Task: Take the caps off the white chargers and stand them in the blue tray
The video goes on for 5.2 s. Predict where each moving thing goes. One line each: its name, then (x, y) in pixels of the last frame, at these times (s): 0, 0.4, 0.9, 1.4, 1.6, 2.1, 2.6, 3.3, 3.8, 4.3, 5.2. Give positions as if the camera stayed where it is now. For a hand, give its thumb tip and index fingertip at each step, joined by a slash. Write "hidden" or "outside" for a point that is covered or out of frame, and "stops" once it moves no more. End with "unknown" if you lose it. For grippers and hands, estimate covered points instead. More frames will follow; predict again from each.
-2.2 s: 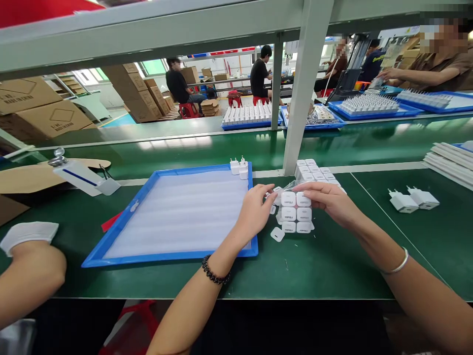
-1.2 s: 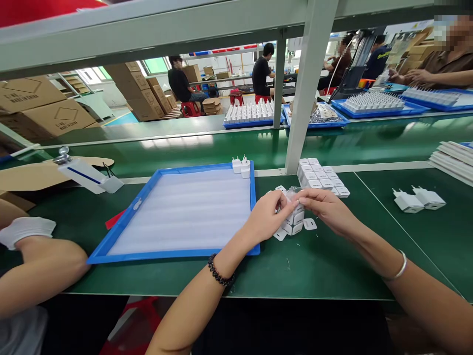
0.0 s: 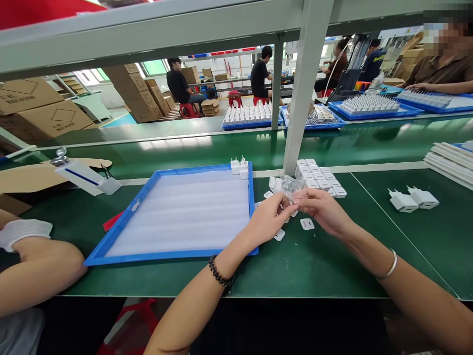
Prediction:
clear plastic wrapper: (291, 185) (293, 191) (308, 180) (293, 185) (303, 184) (296, 189) (295, 194) (299, 189) (304, 202) (303, 201) (301, 199)
bunch of white charger caps: (285, 192) (291, 198) (293, 192) (286, 196) (287, 194) (290, 207) (288, 208) (282, 200) stops
left hand: (298, 204)/(289, 212) (291, 206)/(281, 217) (294, 202)/(278, 216) (295, 204)/(289, 218) (287, 207)/(284, 222) (291, 199)/(281, 212) (293, 201)/(281, 214) (295, 201)/(284, 215) (299, 205)/(287, 221) (289, 197)/(282, 209) (290, 208)/(285, 223)
right hand: (293, 200)/(295, 201) (293, 200)/(295, 203) (313, 175)/(318, 180) (295, 190)/(299, 195) (310, 180)/(311, 183) (303, 186)/(307, 188) (301, 192)/(309, 197) (310, 179)/(317, 187) (305, 194)/(300, 193) unknown

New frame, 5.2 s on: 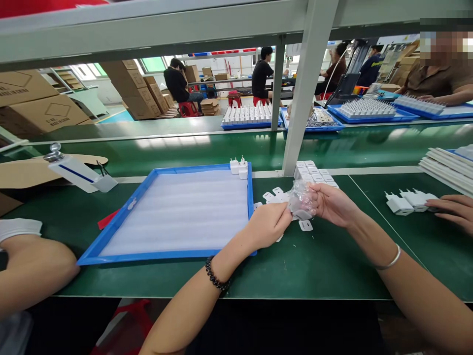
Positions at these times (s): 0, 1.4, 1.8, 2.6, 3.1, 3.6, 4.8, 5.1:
clear plastic wrapper: (301, 200) (295, 198) (306, 186) hidden hidden hidden hidden hidden
white charger: (399, 205) (399, 205) (399, 205) (399, 205) (399, 205) (336, 199) (285, 200) (293, 206)
left hand: (290, 209)/(285, 224) (305, 211)/(298, 231) (297, 205)/(289, 225) (290, 207)/(277, 218) (280, 203)/(273, 214) (303, 229)/(304, 199) (296, 211)/(294, 195) (297, 216)/(297, 198)
right hand: (306, 189)/(308, 192) (302, 195)/(300, 195) (326, 177)/(319, 173) unknown

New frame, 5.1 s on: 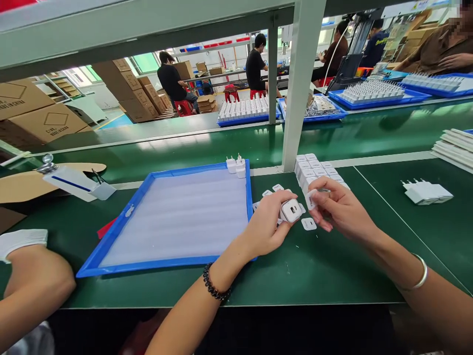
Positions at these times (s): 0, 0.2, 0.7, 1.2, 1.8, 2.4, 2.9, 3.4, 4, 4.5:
white charger: (290, 210) (291, 204) (292, 207) (290, 207) (288, 210) (290, 212) (293, 214) (293, 214) (296, 219) (288, 225)
white charger cap: (311, 198) (314, 189) (311, 188) (305, 205) (298, 209) (299, 211) (300, 214) (300, 214) (299, 220) (287, 226)
left hand: (296, 218)/(296, 198) (299, 218)/(298, 191) (298, 218)/(291, 202) (299, 219)/(292, 202) (302, 222)/(296, 207) (303, 225)/(299, 206) (303, 228)/(301, 208) (304, 226)/(301, 210) (309, 235)/(303, 214) (305, 231)/(296, 224)
right hand: (308, 192)/(309, 197) (309, 194)/(313, 197) (311, 189)/(311, 199) (308, 209)/(298, 195) (303, 212)/(293, 204) (303, 214)/(301, 202) (303, 216)/(306, 207) (302, 216)/(306, 208) (297, 225)/(304, 207) (307, 211)/(306, 200)

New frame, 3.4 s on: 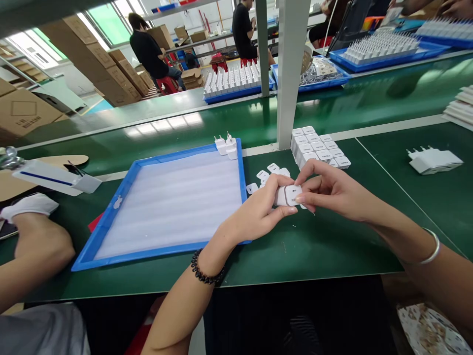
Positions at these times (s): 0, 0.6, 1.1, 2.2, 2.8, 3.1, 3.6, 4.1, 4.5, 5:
white charger: (285, 196) (287, 202) (278, 210) (220, 144) (215, 159) (225, 158) (224, 152) stops
white charger cap: (293, 195) (292, 202) (279, 210) hidden hidden hidden hidden hidden hidden hidden
white charger: hidden hidden hidden hidden hidden (352, 131) (279, 180) (270, 174) (280, 180) (291, 191)
white charger cap: (304, 203) (304, 203) (304, 203) (304, 203) (304, 203) (304, 203) (304, 203) (304, 203) (305, 206) (308, 186)
left hand: (298, 208)/(295, 190) (303, 218)/(297, 195) (299, 214)/(288, 207) (232, 142)/(226, 136) (217, 170)/(209, 153) (231, 169)/(227, 154) (289, 190)/(284, 174) (282, 184)/(270, 165) (292, 192)/(286, 173) (304, 207)/(299, 181)
right hand: (296, 198)/(300, 189) (290, 208)/(298, 188) (301, 191)/(301, 179) (380, 127)/(380, 121) (385, 145)/(391, 145) (341, 147)/(346, 120) (301, 189)/(298, 183) (308, 206)/(305, 201) (304, 208)/(309, 205) (309, 187)/(295, 176)

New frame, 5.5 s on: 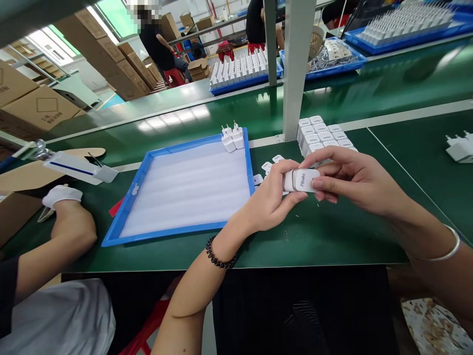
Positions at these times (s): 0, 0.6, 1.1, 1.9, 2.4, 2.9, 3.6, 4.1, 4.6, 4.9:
white charger: (291, 180) (294, 184) (297, 186) (300, 187) (300, 189) (295, 205) (285, 202) (226, 141) (215, 136) (217, 136)
white charger cap: (306, 179) (308, 184) (307, 186) (307, 187) (303, 190) (297, 204) (288, 203) hidden hidden hidden
left hand: (306, 196)/(303, 170) (311, 201)/(308, 176) (311, 204)/(308, 179) (312, 205)/(313, 180) (315, 204)/(313, 186) (318, 220)/(313, 200) (292, 181)/(299, 203) (236, 158)/(230, 152) (217, 140)/(211, 123) (218, 141)/(212, 140)
right hand: (309, 181)/(300, 171) (307, 185)/(303, 178) (303, 191)/(325, 177) (302, 190)/(330, 178) (298, 195)/(321, 180) (314, 147)/(318, 159) (311, 149)/(311, 164) (436, 94)/(453, 86) unknown

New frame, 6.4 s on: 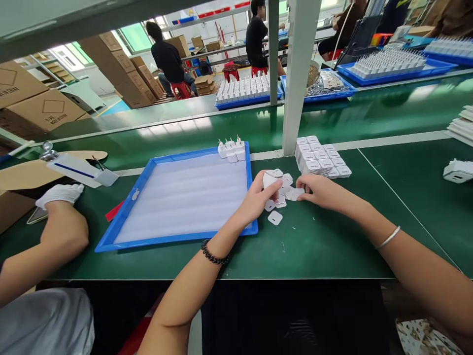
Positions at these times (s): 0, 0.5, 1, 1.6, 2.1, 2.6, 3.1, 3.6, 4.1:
white charger: (271, 181) (276, 184) (286, 193) (285, 192) (285, 194) (286, 196) (287, 198) stops
white charger cap: (298, 191) (300, 184) (305, 185) (296, 190) (295, 193) (296, 196) stops
left hand: (286, 181)/(277, 181) (295, 194)/(278, 180) (297, 202)/(291, 188) (297, 203)/(292, 188) (300, 204)/(295, 191) (301, 208)/(298, 194) stops
right hand: (298, 197)/(299, 193) (300, 184)/(295, 186) (301, 189)/(302, 180) (297, 190)/(303, 192) (295, 192)/(303, 197) (295, 195)/(306, 198) (294, 200)/(309, 201) (294, 201)/(309, 202) (292, 199)/(316, 201)

